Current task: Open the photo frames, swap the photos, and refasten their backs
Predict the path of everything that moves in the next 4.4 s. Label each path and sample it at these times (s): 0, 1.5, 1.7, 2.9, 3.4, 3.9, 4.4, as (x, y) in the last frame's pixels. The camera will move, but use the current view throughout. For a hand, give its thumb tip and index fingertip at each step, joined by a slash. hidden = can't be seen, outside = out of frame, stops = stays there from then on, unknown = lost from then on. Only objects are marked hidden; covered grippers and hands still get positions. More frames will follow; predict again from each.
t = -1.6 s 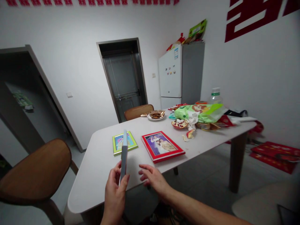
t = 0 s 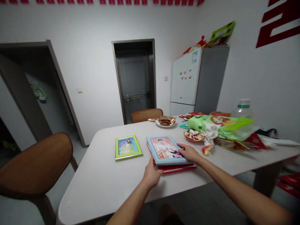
lime green photo frame: (128, 148) (129, 177) (127, 161) (123, 184) stops
photo of woman in yellow gown: (127, 147) (129, 177) hidden hidden hidden hidden hidden
left hand: (161, 172)/(157, 156) (137, 209)/(137, 200) (121, 184)/(121, 175) (121, 214)/(121, 204) (118, 215)/(118, 203) (118, 214)/(117, 198) (118, 214)/(117, 203)
right hand: (179, 149)/(176, 144) (149, 181)/(145, 169) (139, 174)/(138, 161) (132, 197)/(126, 197) (127, 199)/(127, 201) (114, 181)/(113, 181) (124, 166)/(124, 166)

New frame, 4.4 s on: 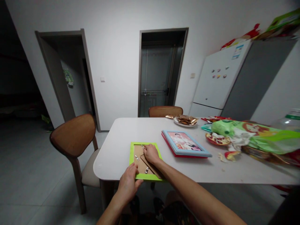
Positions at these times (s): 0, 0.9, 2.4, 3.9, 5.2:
lime green photo frame: (146, 161) (149, 161) (149, 160) (155, 163) (159, 162)
brown backing board with stand: (146, 161) (149, 161) (120, 159) stops
photo of woman in yellow gown: hidden hidden (148, 159) (136, 160) (142, 148)
left hand: (140, 181)/(140, 173) (140, 180)/(141, 171) (108, 162)/(108, 156) (126, 168)/(124, 163) (137, 156)/(138, 152)
right hand: (144, 149)/(143, 149) (157, 156)/(154, 157) (163, 162)/(162, 155) (169, 162)/(169, 159) (150, 155)/(146, 154)

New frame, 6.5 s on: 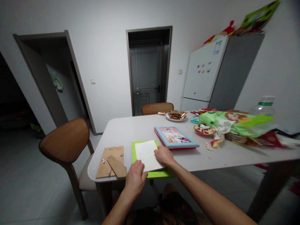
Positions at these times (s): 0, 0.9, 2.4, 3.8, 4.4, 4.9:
lime green photo frame: (150, 158) (150, 158) (149, 158) (146, 159) (147, 162) (146, 163)
brown backing board with stand: (112, 162) (112, 163) (149, 158) (146, 158) (146, 161) (145, 162)
left hand: (145, 172)/(146, 166) (114, 182)/(111, 165) (152, 181)/(148, 171) (148, 183)/(144, 175) (147, 186)/(144, 177) (147, 187)/(143, 180)
right hand: (157, 151)/(157, 151) (129, 166)/(128, 160) (160, 170)/(156, 164) (148, 170)/(146, 171) (139, 160)/(137, 160) (137, 165)/(140, 166)

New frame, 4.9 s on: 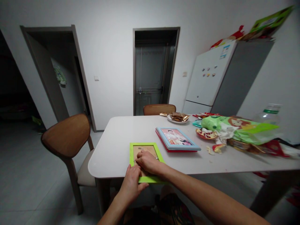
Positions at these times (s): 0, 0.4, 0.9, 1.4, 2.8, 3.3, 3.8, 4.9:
light blue photo frame: (177, 139) (177, 139) (177, 139) (177, 139) (177, 139) (177, 139) (145, 135) (142, 140)
red photo frame: (178, 151) (178, 151) (178, 151) (178, 151) (178, 151) (179, 151) (146, 145) (141, 142)
lime green photo frame: (147, 162) (147, 162) (147, 164) (148, 166) (180, 133) (177, 135) (144, 131) (141, 130)
photo of woman in yellow gown: hidden hidden hidden hidden (181, 133) (177, 135) (144, 131) (141, 129)
left hand: (146, 185)/(143, 178) (147, 185)/(143, 176) (148, 192)/(144, 180) (147, 193)/(144, 179) (172, 140)/(169, 134) (169, 144)/(163, 139) (137, 142)/(134, 135) (134, 141)/(130, 138)
right hand: (138, 164)/(140, 165) (138, 165)/(139, 165) (140, 148)/(141, 148) (142, 148)/(142, 149) (192, 133)/(191, 130) (188, 138)/(184, 137) (155, 134)/(152, 132) (203, 131)/(206, 132)

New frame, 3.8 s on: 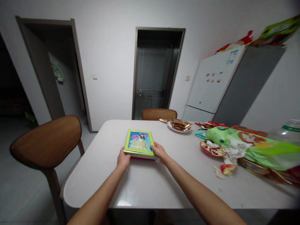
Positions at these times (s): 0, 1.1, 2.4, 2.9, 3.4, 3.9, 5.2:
light blue photo frame: (140, 148) (136, 153) hidden (133, 152) (134, 133) stops
red photo frame: (140, 158) (135, 155) (135, 155) (133, 153) (133, 141) stops
lime green photo frame: (140, 142) (136, 140) (136, 140) (134, 138) (135, 137) (135, 137) (136, 145)
photo of woman in yellow gown: (140, 141) (136, 139) (136, 139) (134, 137) (134, 135) (134, 135) (136, 144)
left hand: (129, 155)/(127, 146) (126, 155)/(122, 149) (124, 157)/(120, 149) (127, 154)/(122, 145) (124, 128)/(117, 120) (149, 128)/(136, 112) (133, 150)/(134, 151)
right hand: (151, 146)/(149, 143) (209, 145)/(212, 146) (200, 158)/(201, 161) (144, 143)/(147, 141) (150, 126)/(155, 115) (148, 129)/(153, 113) (136, 160)/(133, 155)

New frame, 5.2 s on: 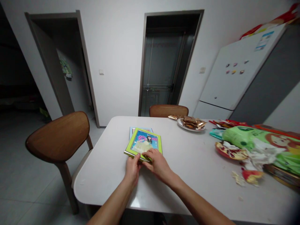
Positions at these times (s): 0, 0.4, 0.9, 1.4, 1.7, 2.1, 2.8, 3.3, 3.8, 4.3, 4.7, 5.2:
lime green photo frame: (144, 144) (169, 173) (148, 184) (149, 168) (149, 169) (148, 168) (147, 166) (146, 167) (146, 167) (146, 166) (146, 167) (152, 171)
brown backing board with stand: hidden (167, 172) (148, 183) (149, 167) (148, 168) (148, 167) (147, 165) (145, 167) (146, 167) (146, 166) (146, 166) (136, 159)
left hand: (141, 151)/(142, 151) (164, 202)/(169, 183) (155, 218)/(161, 203) (154, 178)/(156, 171) (142, 147)/(144, 142) (141, 151)/(143, 145) (132, 171)/(132, 158) (132, 171)/(132, 157) (132, 171)/(132, 157) (132, 171)/(132, 157) (133, 171)/(133, 158) (127, 157)/(128, 158)
right hand: (144, 161)/(142, 156) (190, 158)/(182, 149) (162, 176)/(160, 167) (161, 164)/(159, 155) (160, 163)/(158, 158) (159, 162)/(158, 159) (134, 164)/(135, 165) (143, 150)/(143, 151) (142, 152)/(140, 150) (147, 180)/(145, 180) (148, 172)/(145, 163) (146, 161)/(146, 153)

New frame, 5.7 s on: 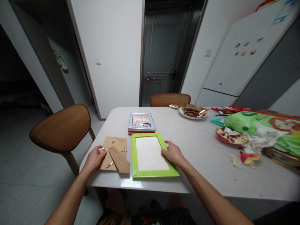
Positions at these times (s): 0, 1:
photo of woman in yellow gown: (151, 153) (131, 150)
left hand: (107, 151)/(105, 147) (120, 156)/(119, 147)

